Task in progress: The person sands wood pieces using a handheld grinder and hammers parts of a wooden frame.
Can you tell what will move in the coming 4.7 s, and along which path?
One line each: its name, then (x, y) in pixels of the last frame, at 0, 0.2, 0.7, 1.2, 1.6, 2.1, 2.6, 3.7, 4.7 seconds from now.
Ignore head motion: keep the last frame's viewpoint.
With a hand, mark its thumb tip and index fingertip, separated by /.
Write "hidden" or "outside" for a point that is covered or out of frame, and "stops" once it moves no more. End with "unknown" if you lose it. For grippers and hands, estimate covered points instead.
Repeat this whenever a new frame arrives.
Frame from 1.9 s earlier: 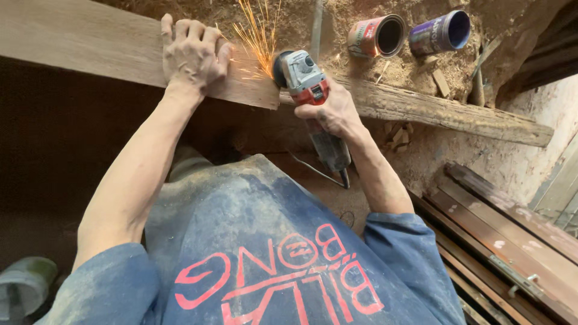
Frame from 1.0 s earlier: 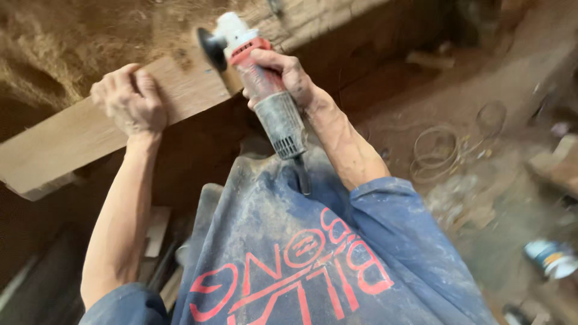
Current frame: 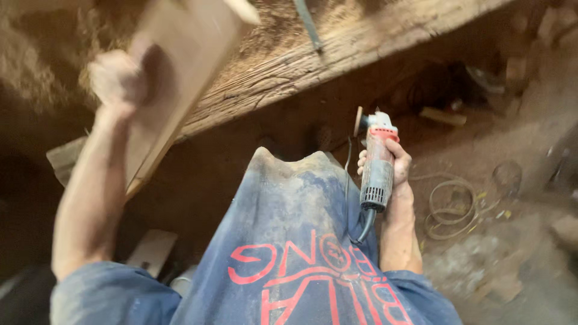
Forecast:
rectangular wooden frame: (172, 81) (144, 91) (155, 98) (166, 99) (177, 95) (163, 91) (154, 105) (168, 123) (133, 118)
red and gray angle grinder: (379, 161) (378, 161) (348, 140) (304, 92) (316, 144) (331, 122) (305, 89) (146, 143) (284, 135)
left hand: (139, 51)/(121, 65) (52, 39)/(55, 62) (99, 91)/(119, 116) (191, 68)/(174, 62) (189, 68)/(177, 62) (196, 66)/(186, 59) (207, 68)/(192, 64) (116, 153)/(102, 140) (199, 98)/(182, 72)
right hand: (391, 141)/(365, 146) (390, 142)/(364, 145) (356, 118)/(334, 126) (312, 65)/(288, 80) (320, 120)/(302, 129) (321, 118)/(320, 111) (288, 102)/(294, 76) (130, 152)/(134, 133) (291, 110)/(271, 123)

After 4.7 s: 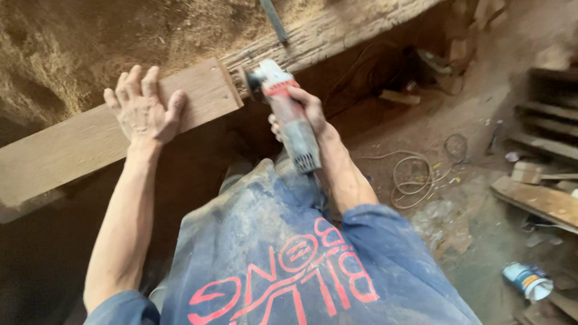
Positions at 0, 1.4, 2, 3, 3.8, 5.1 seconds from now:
rectangular wooden frame: (108, 135) (66, 136) (107, 125) (127, 133) (130, 131) (124, 133)
red and gray angle grinder: (289, 116) (313, 145) (325, 142) (319, 136) (303, 156) (286, 115)
left hand: (181, 96)/(152, 69) (172, 116)/(139, 87) (121, 92)/(121, 74) (144, 100)/(136, 111) (142, 90)/(143, 101) (169, 76)/(162, 99)
right hand: (292, 86)/(271, 106) (319, 121)/(295, 131) (333, 118)/(309, 125) (327, 113)/(302, 119) (308, 135)/(285, 142) (272, 129)/(273, 95)

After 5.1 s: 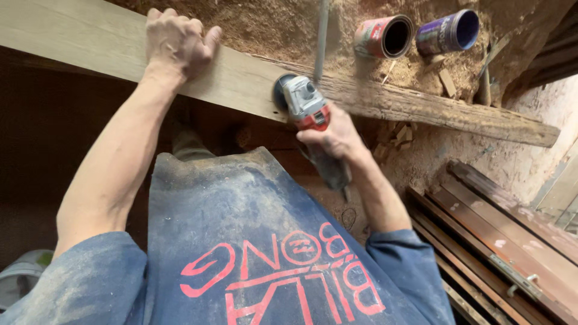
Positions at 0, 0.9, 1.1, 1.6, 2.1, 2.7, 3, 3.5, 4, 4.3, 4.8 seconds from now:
rectangular wooden frame: (126, 50) (119, 32) (99, 32) outside (118, 39) (106, 41) (108, 40) (121, 39) (121, 38) (124, 40) (121, 47)
red and gray angle grinder: (316, 128) (313, 156) (318, 177) (317, 172) (335, 159) (318, 126) (312, 99) (295, 145) (291, 141) (294, 141) (314, 126)
left hand: (218, 31)/(190, 44) (237, 56)/(212, 34) (225, 62)/(179, 49) outside (99, 54)/(54, 20) (94, 66)/(71, 51) (66, 15)/(82, 65) (62, 2)/(69, 54) outside/(62, 47) (59, 3)/(61, 51) (67, 16)/(49, 61)
right hand: (302, 133)/(310, 106) (304, 146)/(308, 134) (318, 162)/(317, 154) (321, 157)/(314, 156) (341, 148)/(331, 142) (337, 106)/(308, 106) (328, 78)/(300, 86) (307, 128)/(284, 130) (304, 123)/(281, 127) (307, 124)/(284, 129) (305, 127)/(305, 108)

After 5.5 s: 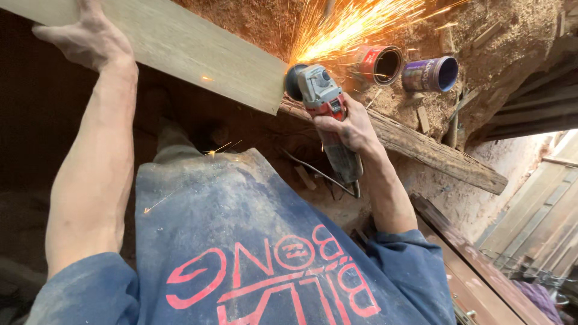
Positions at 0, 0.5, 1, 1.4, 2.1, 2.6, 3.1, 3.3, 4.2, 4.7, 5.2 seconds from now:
rectangular wooden frame: (154, 34) (157, 32) (154, 29) (154, 30) (129, 20) outside outside outside outside outside outside
red and gray angle grinder: (331, 119) (319, 122) (320, 116) (314, 127) (308, 118) (295, 140) (292, 102) (262, 103) outside outside (276, 137)
left hand: outside/(34, 24) outside/(33, 18) outside/(33, 17) outside/(33, 18) outside/(23, 13) outside outside outside/(19, 17) outside outside outside
right hand: (319, 121)/(323, 100) (304, 131)/(309, 103) (307, 122)/(312, 98) (299, 134)/(303, 106) (317, 100)/(287, 102) (287, 121)/(267, 119) (271, 98)/(273, 87) (243, 100)/(272, 76) outside (3, 3)/outside (292, 126)/(264, 113)

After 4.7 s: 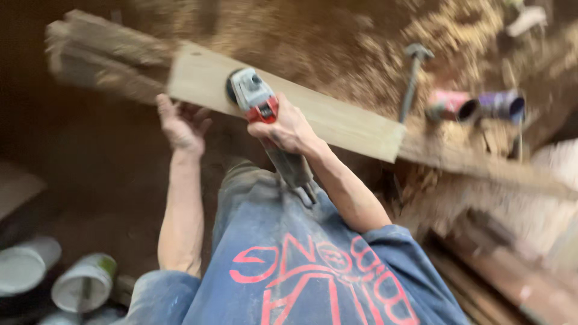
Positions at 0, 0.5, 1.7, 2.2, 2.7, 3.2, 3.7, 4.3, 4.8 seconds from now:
rectangular wooden frame: (289, 104) (289, 104) (321, 96) (318, 103) (326, 97) (313, 102) (321, 97) (278, 79) (264, 75)
red and gray angle grinder: (269, 125) (509, 194) (521, 132) (513, 132) (513, 132) (504, 118) stops
metal claw hammer: (411, 83) (411, 83) (411, 83) (411, 83) (411, 83) (411, 83) (412, 69) (401, 159) (380, 142)
left hand: (157, 98)/(186, 94) (202, 115)/(191, 114) (338, 89)/(331, 91) (346, 92)/(332, 95) (352, 91)/(335, 94) (351, 95)/(334, 100) (343, 85)/(331, 89) (329, 76)/(313, 80) (337, 74)/(320, 76)
right hand: (252, 128)/(265, 106) (410, 181)/(384, 171) (449, 140)/(473, 124) (453, 137)/(474, 122) (455, 134)/(473, 123) (400, 125)/(410, 118) (393, 103)/(394, 99) (392, 151)/(385, 151) (381, 127)/(373, 129)

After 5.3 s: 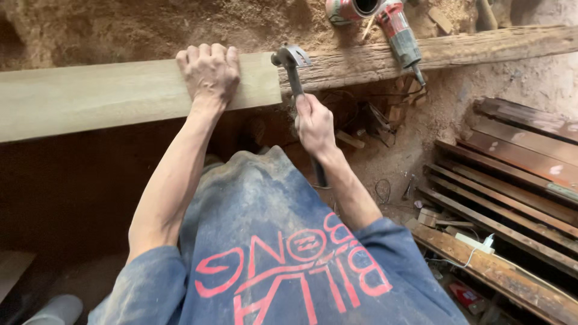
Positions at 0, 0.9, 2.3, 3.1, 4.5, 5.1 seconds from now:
rectangular wooden frame: (126, 94) (149, 104) (145, 111) (182, 109) (171, 94) (187, 98)
metal claw hammer: (304, 113) (337, 127) (332, 156) (347, 156) (346, 132) (343, 135)
left hand: (232, 51)/(221, 58) (215, 54)/(201, 76) (187, 83)/(159, 83) (238, 135)/(221, 128) (320, 93)/(312, 95) (299, 91)/(286, 94)
right hand: (301, 99)/(295, 101) (347, 109)/(330, 102) (336, 135)/(328, 132) (354, 133)/(342, 133) (344, 121)/(341, 124) (341, 125)/(334, 121)

